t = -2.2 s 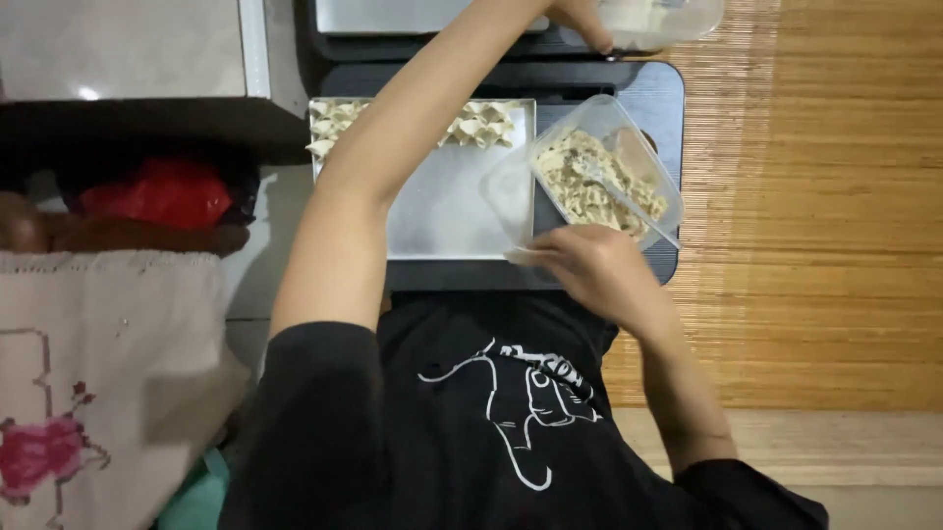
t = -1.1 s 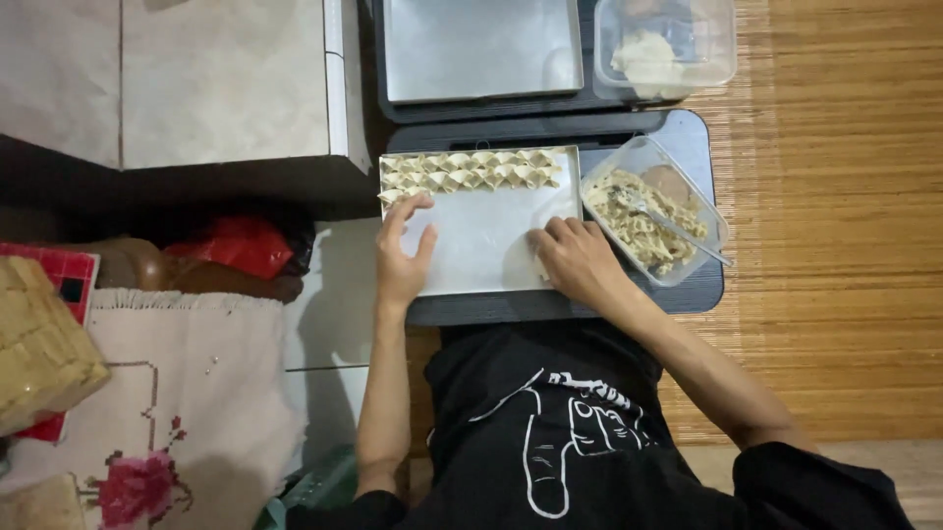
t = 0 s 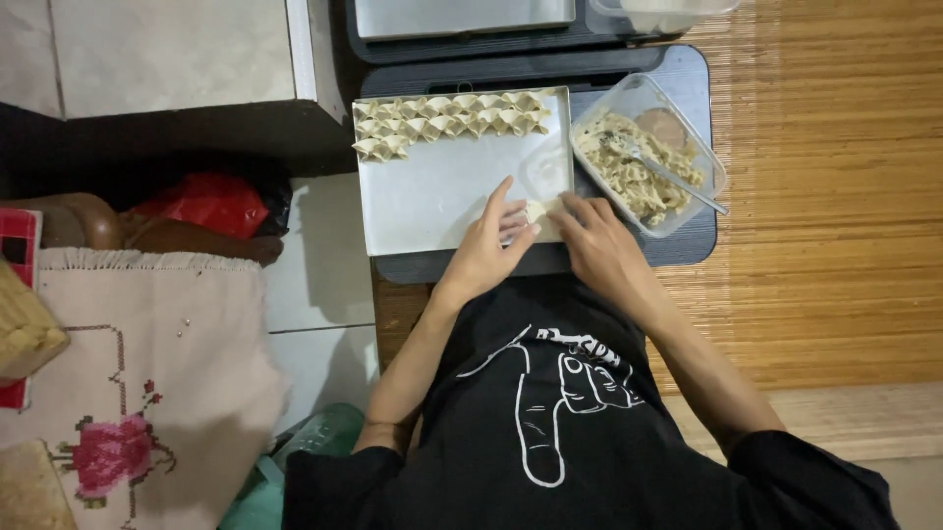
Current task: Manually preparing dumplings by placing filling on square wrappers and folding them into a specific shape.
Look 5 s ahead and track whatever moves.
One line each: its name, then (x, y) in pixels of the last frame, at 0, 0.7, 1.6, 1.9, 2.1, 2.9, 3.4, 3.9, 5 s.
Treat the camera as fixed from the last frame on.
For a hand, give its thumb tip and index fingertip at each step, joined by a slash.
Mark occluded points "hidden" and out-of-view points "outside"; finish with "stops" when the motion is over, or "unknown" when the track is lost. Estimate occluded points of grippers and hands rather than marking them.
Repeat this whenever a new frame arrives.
left hand: (537, 230)/(509, 181) (540, 224)/(520, 164) (540, 226)/(529, 176) (541, 223)/(531, 177) (540, 220)/(535, 180) (533, 210)/(532, 178) stops
right hand: (564, 230)/(555, 217) (555, 221)/(554, 213) (556, 210)/(559, 212) (555, 209)/(558, 211) (554, 210)/(558, 211) (561, 199)/(555, 198) (556, 199)/(555, 200) (556, 199)/(555, 201) (548, 202)/(557, 203)

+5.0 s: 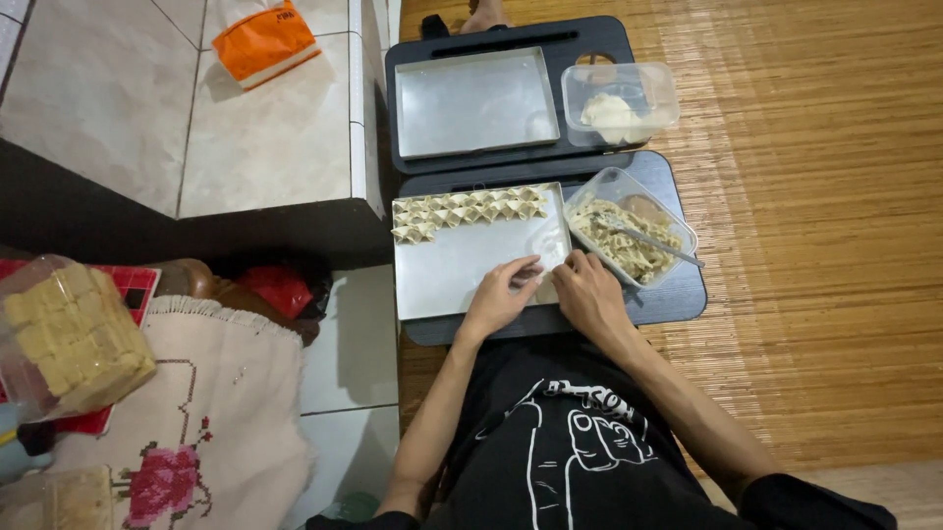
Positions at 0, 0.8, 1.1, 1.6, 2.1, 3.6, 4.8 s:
single square dumpling wrapper: hidden hidden hidden hidden hidden (511, 231) (484, 269)
metal fork: (648, 241) (648, 241) (648, 241) (648, 241) (648, 241) (648, 241) (630, 197)
left hand: (540, 280)/(538, 260) (537, 277)/(534, 258) (534, 277)/(532, 257) (532, 276)/(529, 256) (530, 275)/(528, 254) (481, 216)/(510, 191) (484, 266)/(481, 240)
right hand: (553, 276)/(560, 278) (550, 276)/(553, 272) (553, 270)/(555, 271) (547, 273)/(554, 273) (550, 273)/(557, 272) (551, 248)/(542, 224) (618, 195)/(615, 195)

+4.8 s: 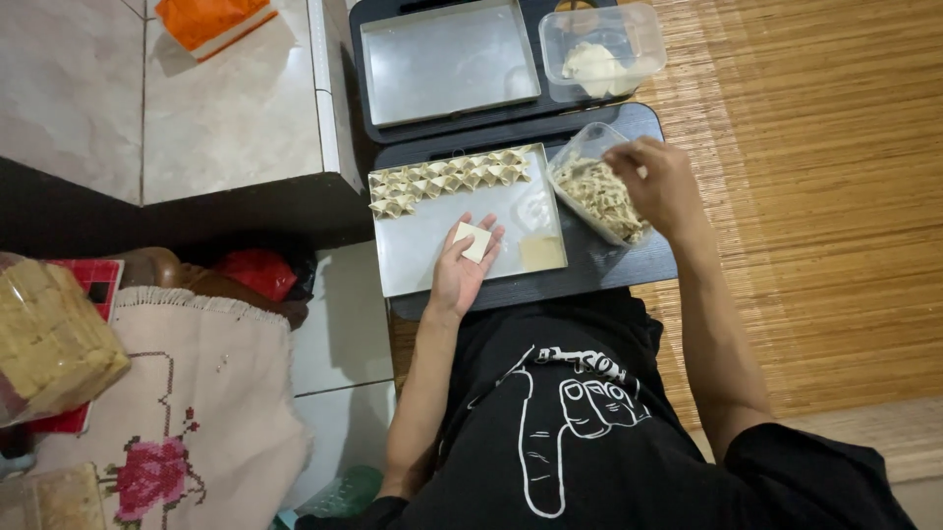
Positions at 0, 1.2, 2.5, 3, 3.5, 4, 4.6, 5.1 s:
single square dumpling wrapper: (471, 241) (475, 241) (510, 186) (516, 184) (515, 185) (504, 178) stops
metal fork: (619, 159) (639, 151) (601, 178) (585, 179) (583, 178) (596, 170) (619, 177) (609, 195)
left hand: (471, 238)/(468, 212) (477, 243)/(473, 213) (485, 178)/(506, 132) (485, 178)/(511, 126) (485, 180)/(511, 131) (472, 171)/(498, 125) stops
right hand: (606, 158)/(603, 158) (655, 133)/(643, 150) (670, 173)/(657, 172) (645, 168)/(635, 165) (638, 171)/(623, 166) (656, 166)/(640, 161) (686, 183)/(682, 178) (661, 196)/(662, 202)

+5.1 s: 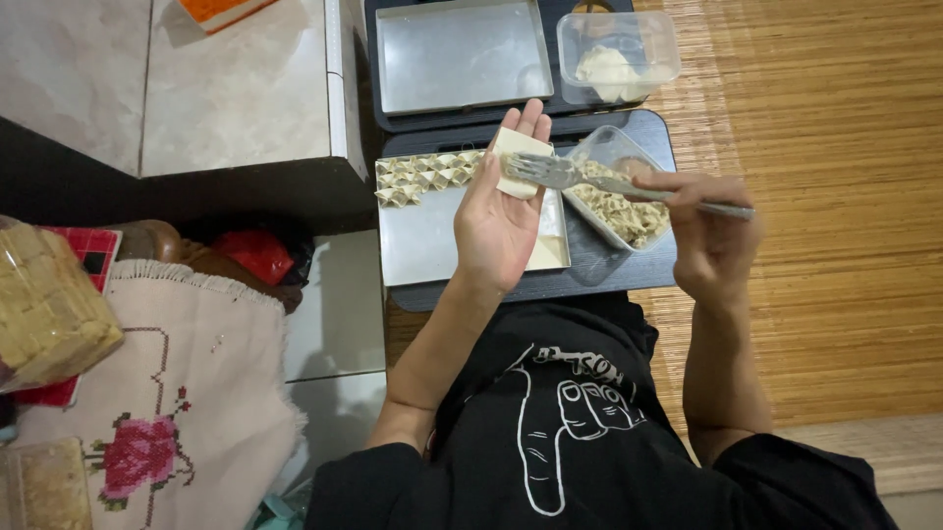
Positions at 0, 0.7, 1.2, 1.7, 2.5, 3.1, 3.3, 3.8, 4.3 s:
single square dumpling wrapper: (520, 162) (509, 161) (500, 170) (504, 177) (505, 182) stops
metal fork: (626, 188) (735, 163) (659, 170) (643, 154) (650, 157) (641, 151) (640, 150) (659, 153) (682, 148)
left hand: (491, 158)/(512, 110) (486, 152)/(508, 113) (489, 163)/(491, 121) (483, 167)/(488, 123) (483, 165)/(491, 128) (487, 166)/(493, 127) (488, 166)/(493, 127) stops
right hand: (677, 193)/(677, 199) (770, 167)/(782, 162) (681, 168)/(676, 166) (656, 152)/(650, 152) (673, 137)/(660, 150) (653, 135)/(637, 146) (669, 132)/(650, 141) (703, 140)/(685, 143) (734, 142)/(720, 142)

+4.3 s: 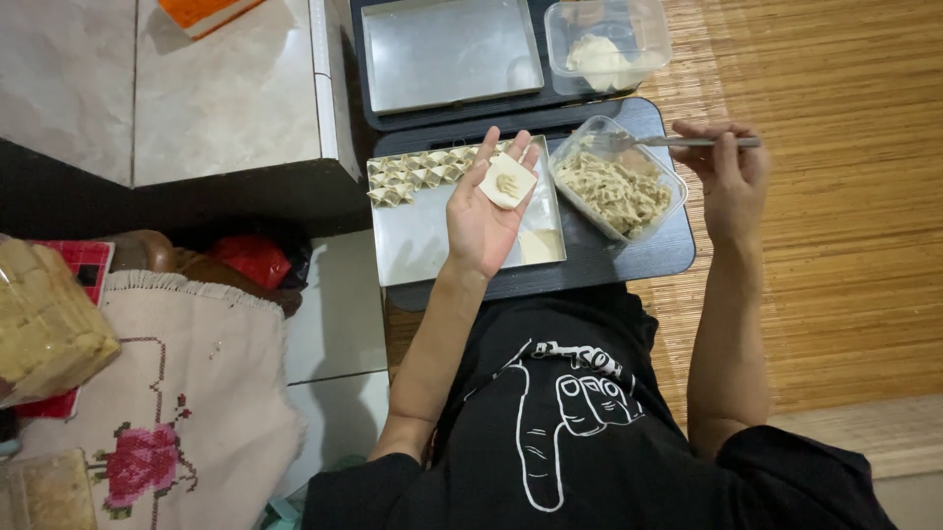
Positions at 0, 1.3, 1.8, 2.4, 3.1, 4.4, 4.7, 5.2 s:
single square dumpling wrapper: (507, 181) (527, 177) (528, 185) (497, 170) (494, 178) (533, 181) (539, 186) (537, 190)
metal fork: (678, 141) (594, 172) (605, 177) (680, 145) (642, 186) (670, 201) stops
left hand: (483, 165)/(493, 128) (506, 168)/(520, 123) (507, 174)/(529, 132) (465, 162)/(489, 114) (455, 176)/(473, 122) (549, 210)/(495, 126) (556, 210)/(505, 141) (556, 220)/(513, 160)
right hand: (730, 134)/(715, 134) (672, 164)/(674, 154) (676, 158)/(678, 148) (751, 150)/(754, 148) (659, 178)/(662, 167) (553, 199)/(565, 183) stops

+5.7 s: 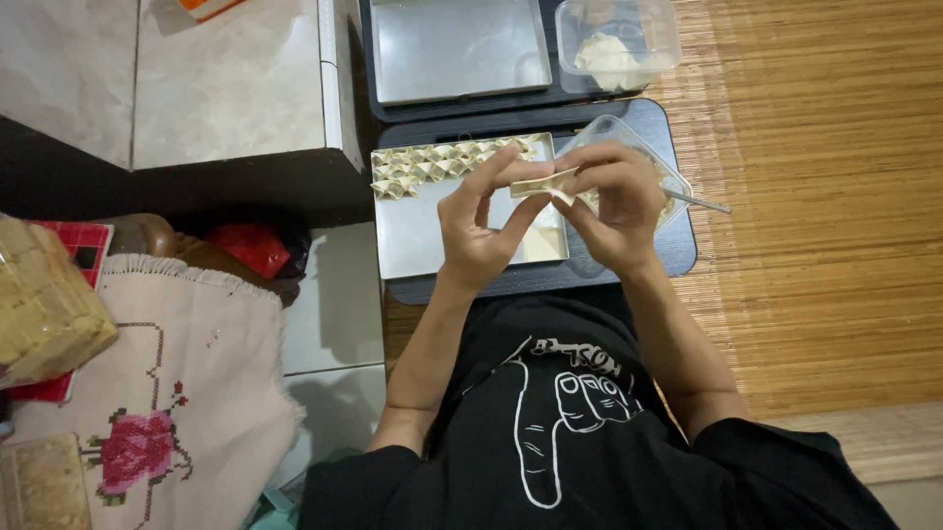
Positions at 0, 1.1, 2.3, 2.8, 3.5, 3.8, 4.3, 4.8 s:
single square dumpling wrapper: (545, 185) (532, 185) (537, 182) (551, 186) (554, 189) (553, 189) (568, 168) (556, 156)
left hand: (553, 197)/(515, 143) (540, 193)/(494, 134) (544, 190)/(501, 130) (555, 196)/(512, 141) (558, 194)/(521, 144) (557, 193)/(517, 144) (572, 205)/(542, 152) (558, 181)/(531, 150)
right hand: (552, 190)/(567, 186) (553, 191)/(562, 179) (562, 189)/(576, 174) (568, 191)/(572, 181) (553, 196)/(566, 180) (550, 195)/(563, 180) (580, 158)/(605, 130) (546, 180)/(560, 155)

